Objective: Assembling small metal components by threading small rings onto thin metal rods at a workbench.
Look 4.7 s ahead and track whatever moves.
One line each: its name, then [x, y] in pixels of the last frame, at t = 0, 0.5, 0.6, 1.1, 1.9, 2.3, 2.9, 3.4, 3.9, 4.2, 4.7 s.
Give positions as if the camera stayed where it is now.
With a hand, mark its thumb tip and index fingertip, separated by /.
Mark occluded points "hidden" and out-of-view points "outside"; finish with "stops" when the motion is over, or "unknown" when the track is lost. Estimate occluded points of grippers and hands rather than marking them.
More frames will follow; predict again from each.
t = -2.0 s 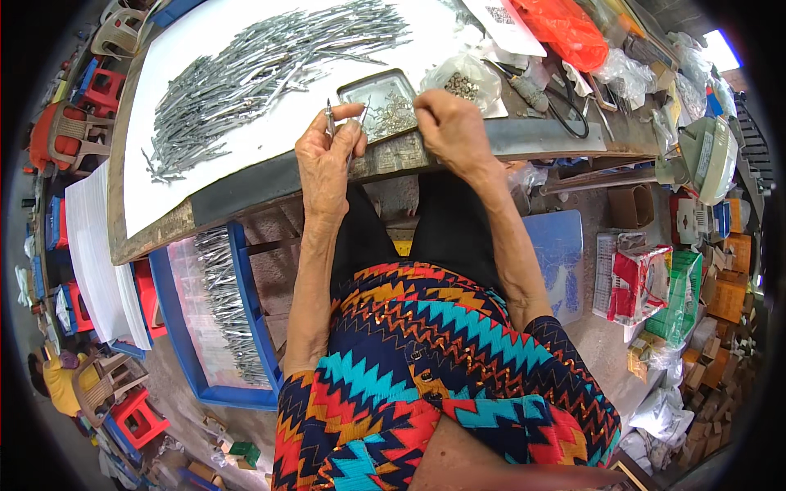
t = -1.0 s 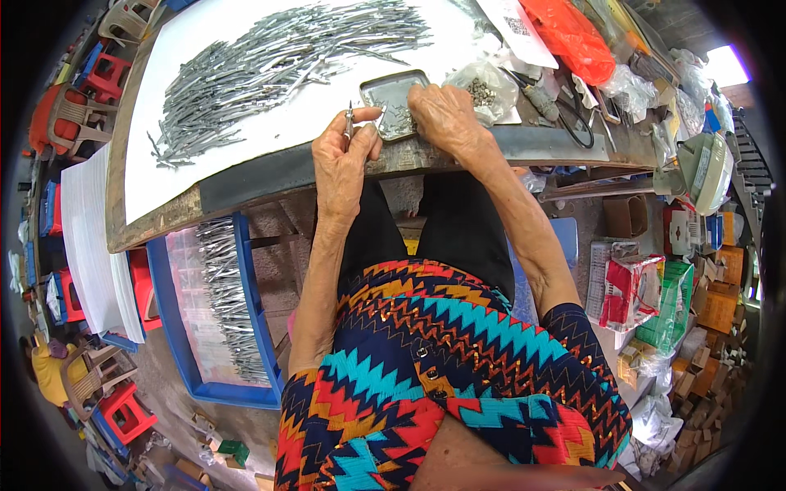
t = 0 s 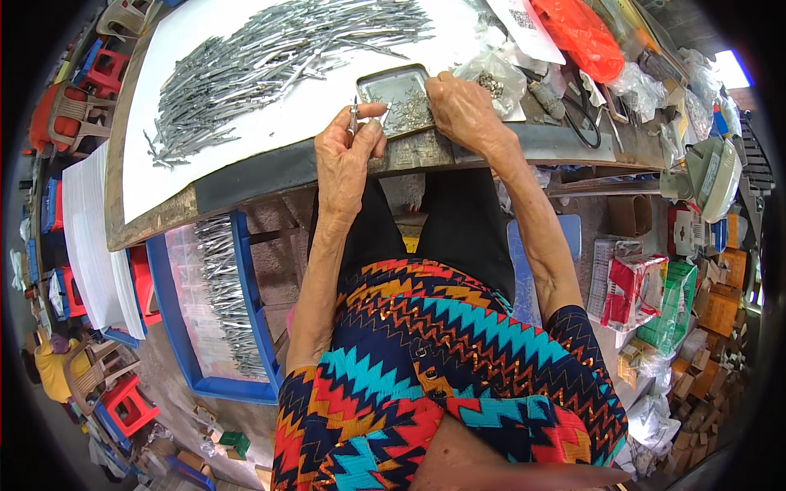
pair of thin metal rods: [368, 119] [373, 106] [378, 95] [402, 86] [387, 108] stops
left hand: [378, 122]/[385, 110] [384, 106]/[391, 94] [390, 97]/[397, 85] [416, 89]/[423, 77] [398, 108]/[402, 96] [396, 111]/[401, 99] [390, 115]/[397, 104] [400, 106]/[400, 98] [400, 106]/[401, 98] [397, 108]/[400, 97] [395, 109]/[397, 96]
right hand: [437, 102]/[438, 98] [427, 94]/[434, 95] [415, 96]/[419, 97] [426, 100]/[410, 102] [417, 98]/[414, 97] [411, 101]/[411, 97] [415, 103]/[417, 94] [411, 94]/[413, 83] [410, 95]/[413, 89] [418, 85]/[411, 85] [414, 88]/[411, 81]

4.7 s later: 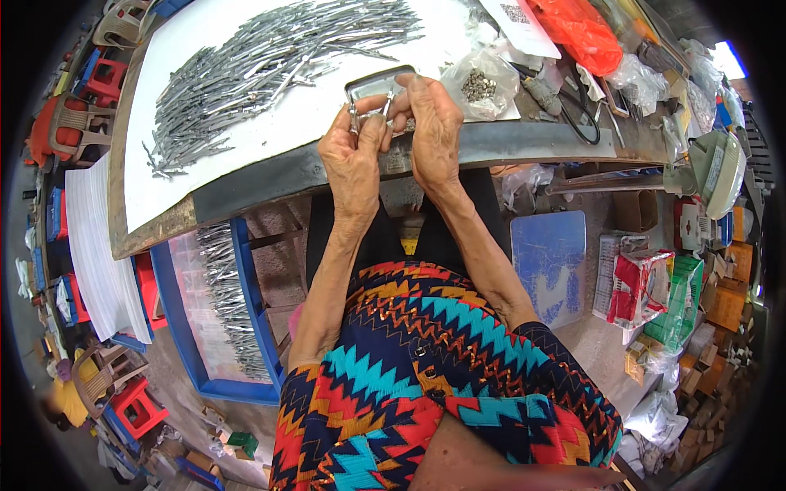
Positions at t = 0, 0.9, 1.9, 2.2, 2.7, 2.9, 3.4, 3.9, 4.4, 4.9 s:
pair of thin metal rods: [371, 115] [373, 125] [350, 152] [350, 154] [352, 152] [364, 155] [374, 158] [341, 153] [301, 215] [219, 308]
left hand: [382, 114]/[385, 101] [389, 123]/[395, 110] [358, 132]/[361, 117] [358, 134]/[362, 121] [359, 133]/[364, 118] [370, 132]/[374, 119] [382, 137]/[389, 125] [344, 136]/[354, 122] [294, 197]/[311, 179] [209, 300]/[211, 294]
right hand: [401, 92]/[400, 84] [401, 90]/[395, 83] [431, 142]/[434, 140] [428, 142]/[433, 140] [443, 134]/[447, 131] [449, 131]/[453, 126] [444, 136]/[447, 131] [437, 143]/[431, 134] [440, 136]/[434, 129] [439, 132]/[435, 125]

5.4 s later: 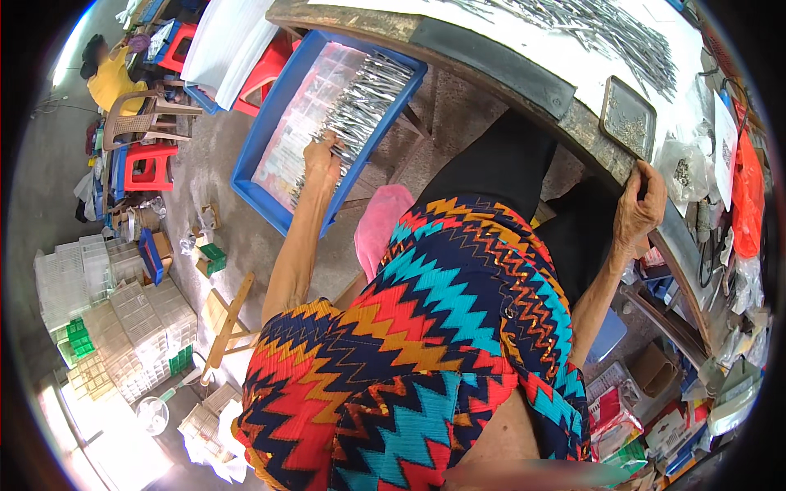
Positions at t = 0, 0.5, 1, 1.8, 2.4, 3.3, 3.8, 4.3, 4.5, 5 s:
left hand: [332, 135]/[333, 132] [335, 141]/[329, 141] [399, 95]/[398, 83] [593, 37]/[596, 31] [658, 36]/[643, 29] [653, 44]/[644, 42] [651, 45]/[639, 43] [653, 45]/[648, 40] [632, 44]/[635, 41] [624, 57]/[626, 53]

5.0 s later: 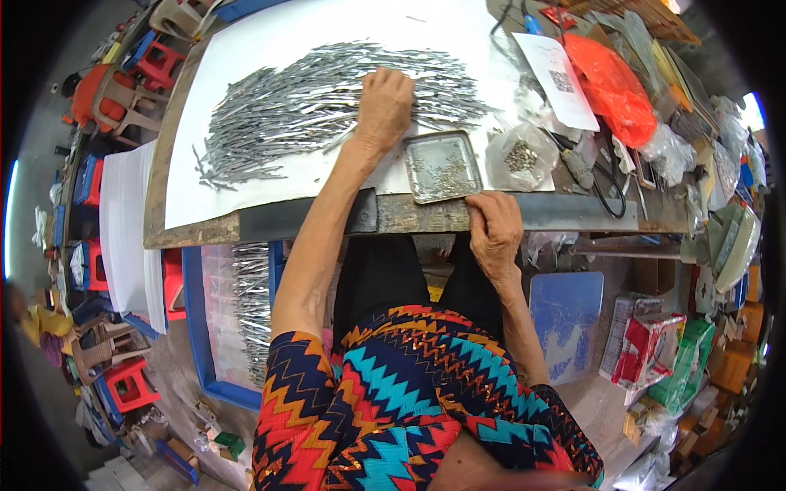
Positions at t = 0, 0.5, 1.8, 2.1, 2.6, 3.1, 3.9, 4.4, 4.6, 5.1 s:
thin metal rod: hidden [430, 92] [413, 178] [414, 180] [419, 175] [427, 193] [433, 177] [437, 181] [435, 180] [426, 197]
left hand: [411, 98]/[410, 93] [428, 93]/[428, 85] [415, 183]/[418, 178] [413, 184]/[417, 180] [421, 179]/[424, 174] [435, 178]/[435, 173] [438, 181]/[440, 178] [439, 183]/[442, 177] [438, 187]/[440, 179] [433, 194]/[434, 180]
right hand: [479, 209]/[476, 201] [480, 205]/[479, 200] [457, 158]/[457, 152] [457, 161]/[457, 151] [449, 153]/[457, 151] [446, 161]/[448, 161] [447, 163]/[449, 163] [445, 165]/[449, 165] [462, 170]/[461, 172] [490, 204]/[488, 200]

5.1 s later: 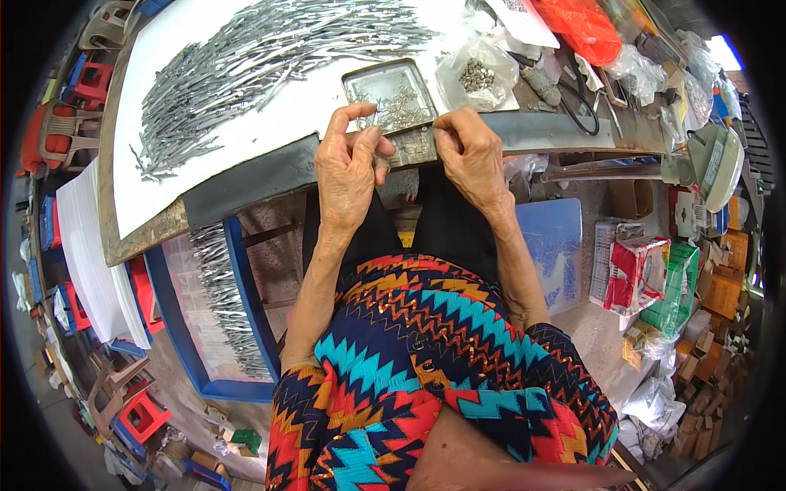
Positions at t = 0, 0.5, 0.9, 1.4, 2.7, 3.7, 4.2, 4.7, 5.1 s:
thin metal rod: [371, 133] [372, 136] [383, 132] [390, 130] [392, 132] [388, 122] [395, 124] [391, 129] [401, 143]
left hand: [378, 127]/[377, 112] [380, 130]/[382, 117] [384, 132]/[388, 119] [385, 134]/[391, 120] [388, 140]/[393, 128] [384, 129]/[390, 116] [384, 132]/[390, 118] [384, 135]/[391, 123] [396, 139]/[403, 126]
right hand: [447, 130]/[444, 126] [430, 131]/[435, 130] [433, 131]/[439, 130] [404, 123]/[409, 109] [404, 126]/[407, 98] [411, 98]/[399, 93] [403, 101]/[400, 90] [396, 119]/[405, 90] [406, 110]/[409, 95]

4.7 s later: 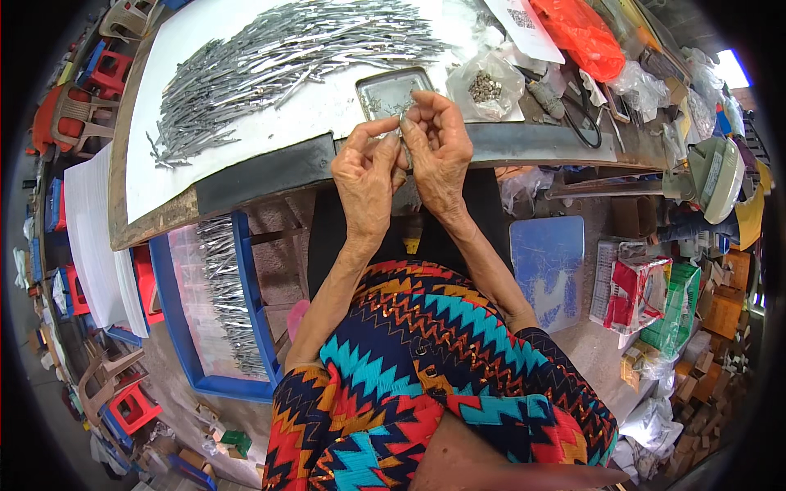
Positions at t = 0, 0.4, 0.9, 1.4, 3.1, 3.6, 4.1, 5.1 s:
thin metal rod: [402, 133] [410, 146] [412, 147] hidden hidden [353, 117] [364, 114] [367, 129]
thin metal rod: hidden hidden hidden [302, 70] [316, 76] [378, 129] [386, 134] [390, 120]
left hand: [395, 138]/[402, 127] [406, 142]/[412, 130] [408, 138]/[415, 129] [311, 76]/[302, 64] [320, 81]/[315, 69] [380, 122]/[381, 106] [387, 117]/[392, 110] [392, 129]/[389, 124]
right hand: [406, 123]/[416, 97] [416, 115]/[419, 101] [423, 106]/[416, 96] [420, 128]/[416, 115] [408, 105]/[411, 101] [412, 98]/[414, 98] [409, 96]/[402, 92] [406, 109]/[404, 98]

